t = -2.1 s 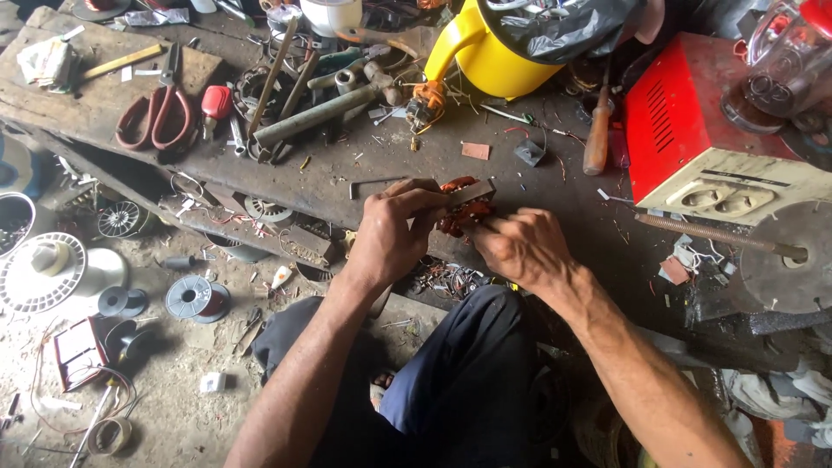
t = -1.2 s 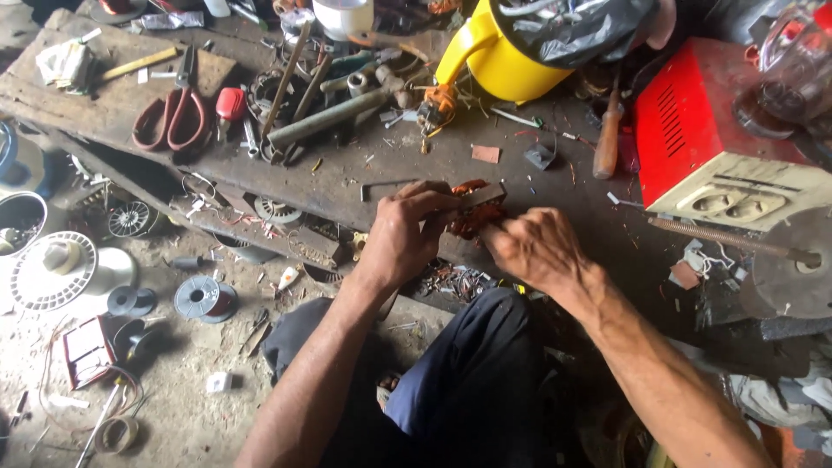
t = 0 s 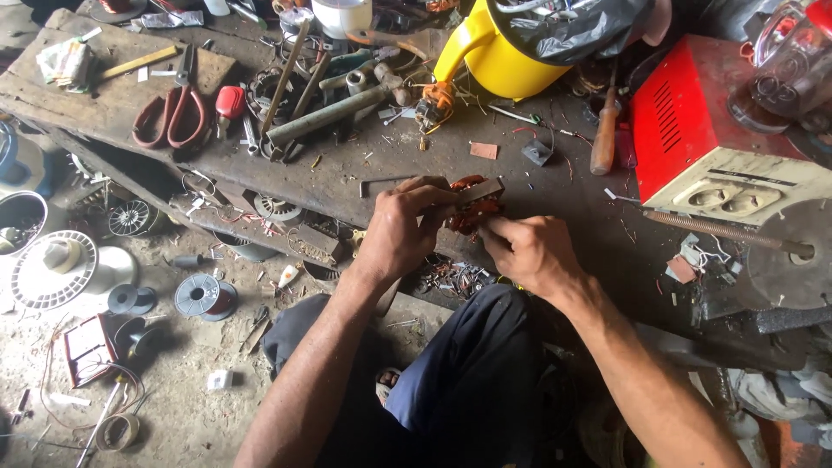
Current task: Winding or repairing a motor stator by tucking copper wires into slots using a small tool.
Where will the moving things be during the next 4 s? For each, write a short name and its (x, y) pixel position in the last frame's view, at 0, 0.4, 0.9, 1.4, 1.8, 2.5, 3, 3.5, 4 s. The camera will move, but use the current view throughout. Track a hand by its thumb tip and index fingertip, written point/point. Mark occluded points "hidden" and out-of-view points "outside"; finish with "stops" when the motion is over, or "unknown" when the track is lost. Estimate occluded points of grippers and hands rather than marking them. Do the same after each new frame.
copper-wound motor stator: (473, 204) (472, 203) (473, 205) (474, 203) (478, 213) (456, 206) (449, 200) (450, 208) (463, 203)
left hand: (451, 208)/(459, 202) (453, 207)/(459, 200) (454, 206)/(462, 199) (454, 208)/(460, 200) (432, 214)/(509, 179) (448, 222)/(463, 182) (443, 234)/(456, 178) (416, 238)/(469, 199) (453, 216)/(469, 191)
right hand: (483, 230)/(491, 240) (476, 239)/(485, 250) (491, 233)/(489, 237) (494, 250)/(499, 248) (528, 247)/(519, 235) (481, 251)/(459, 233) (479, 256)/(462, 238) (504, 246)/(481, 215) (441, 233)/(451, 219)

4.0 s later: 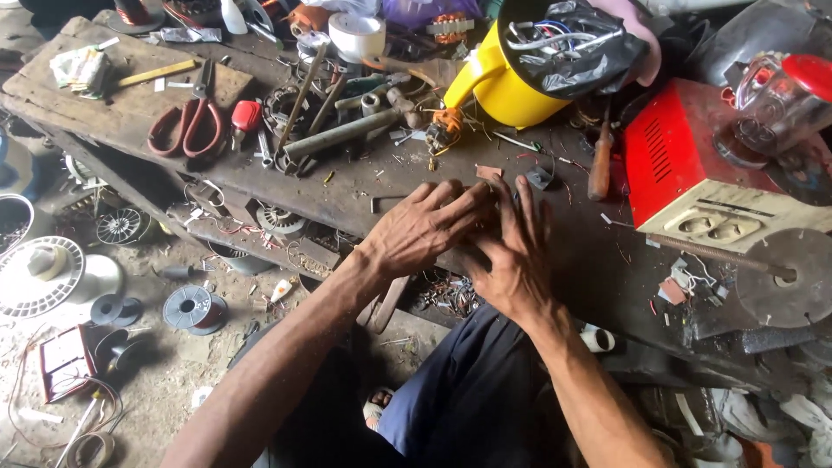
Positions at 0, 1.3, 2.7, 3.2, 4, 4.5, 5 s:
copper-wound motor stator: (476, 221) (473, 207) (448, 218) (453, 225) (453, 217) stops
left hand: (466, 233)/(482, 210) (470, 229)/(456, 223) (452, 231)/(454, 187) (454, 237)/(466, 199) (448, 236)/(458, 226) (455, 242)/(447, 233) (451, 244)/(450, 231)
right hand: (453, 249)/(462, 236) (470, 235)/(477, 229) (459, 286)/(456, 271) (457, 257)/(469, 241) (461, 250)/(470, 234) (446, 249)/(464, 233) (446, 242)/(457, 240)

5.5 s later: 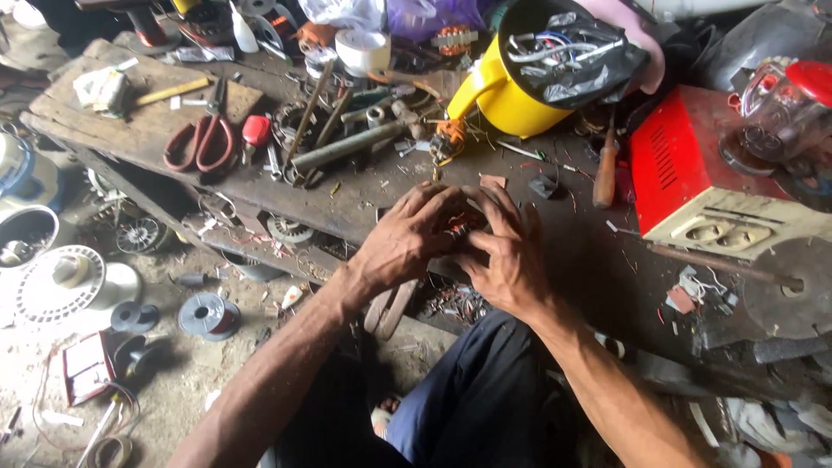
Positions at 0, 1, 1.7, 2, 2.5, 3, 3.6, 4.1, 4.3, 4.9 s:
copper-wound motor stator: (459, 226) (454, 217) (461, 230) (468, 237) (455, 236) (456, 232) (452, 233) (472, 236) (477, 233) (473, 240)
left hand: (461, 259)/(452, 240) (453, 249)/(455, 242) (452, 249)/(456, 243) (421, 277)/(461, 243) (452, 272)/(452, 176) (458, 265)/(447, 180) (457, 261)/(455, 200) (419, 256)/(476, 221) (437, 241)/(483, 227) (489, 284)/(480, 189)
right hand: (443, 254)/(467, 255) (465, 227)/(470, 226) (487, 227)/(476, 189) (457, 271)/(472, 177) (448, 269)/(455, 198) (458, 263)/(469, 200) (457, 265)/(464, 214) (456, 268)/(468, 219) (453, 267)/(462, 205) (501, 270)/(483, 249)

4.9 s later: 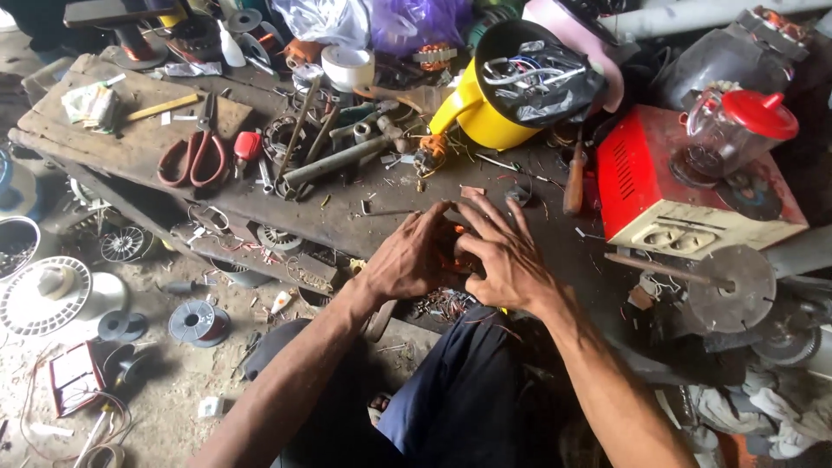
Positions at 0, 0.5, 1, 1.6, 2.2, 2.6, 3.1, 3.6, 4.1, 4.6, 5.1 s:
left hand: (469, 291)/(459, 205) (452, 275)/(454, 211) (459, 312)/(471, 290) (446, 362)/(453, 338) (394, 222)/(396, 217) (434, 251)/(443, 242) (448, 256)/(459, 246) (449, 257)/(450, 253) (451, 261)/(450, 257) stops
right hand: (479, 278)/(463, 259) (488, 286)/(458, 251) (544, 280)/(544, 266) (460, 283)/(478, 279) (459, 286)/(458, 280) (464, 288)/(461, 279) (466, 278)/(466, 276) (451, 274)/(446, 271) (458, 269)/(454, 268) (462, 275)/(461, 275) (453, 275)/(452, 274)

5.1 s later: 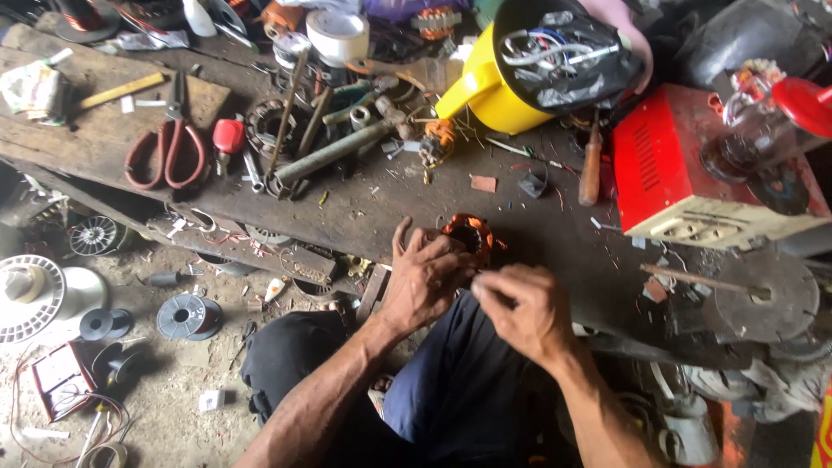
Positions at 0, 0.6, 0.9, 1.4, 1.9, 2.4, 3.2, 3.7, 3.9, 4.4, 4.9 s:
left hand: (471, 273)/(470, 266) (474, 271)/(472, 265) (472, 271)/(471, 268) (474, 272)/(472, 268) (474, 270)/(474, 265) (475, 271)/(473, 266) (476, 271)/(473, 267) (474, 269)/(471, 266) (474, 269)/(471, 266) (473, 269)/(471, 265) (452, 270)/(452, 265)
right hand: (476, 286)/(475, 284) (480, 286)/(479, 286) (490, 277)/(487, 280) (488, 280)/(479, 279) (494, 264)/(488, 260) (496, 267)/(488, 264) (483, 268)/(483, 263) (481, 280)/(482, 268) (476, 271)/(480, 268) (482, 267)/(485, 269) (479, 276)/(479, 271)

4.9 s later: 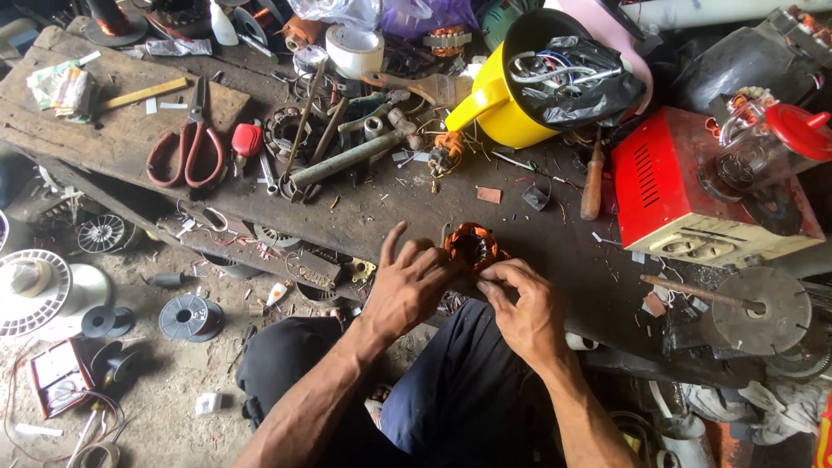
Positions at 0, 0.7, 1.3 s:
left hand: (457, 276)/(457, 271) (449, 270)/(443, 269) (426, 271)/(426, 266)
right hand: (482, 282)/(482, 277) (476, 274)/(470, 270) (472, 271)/(469, 267)

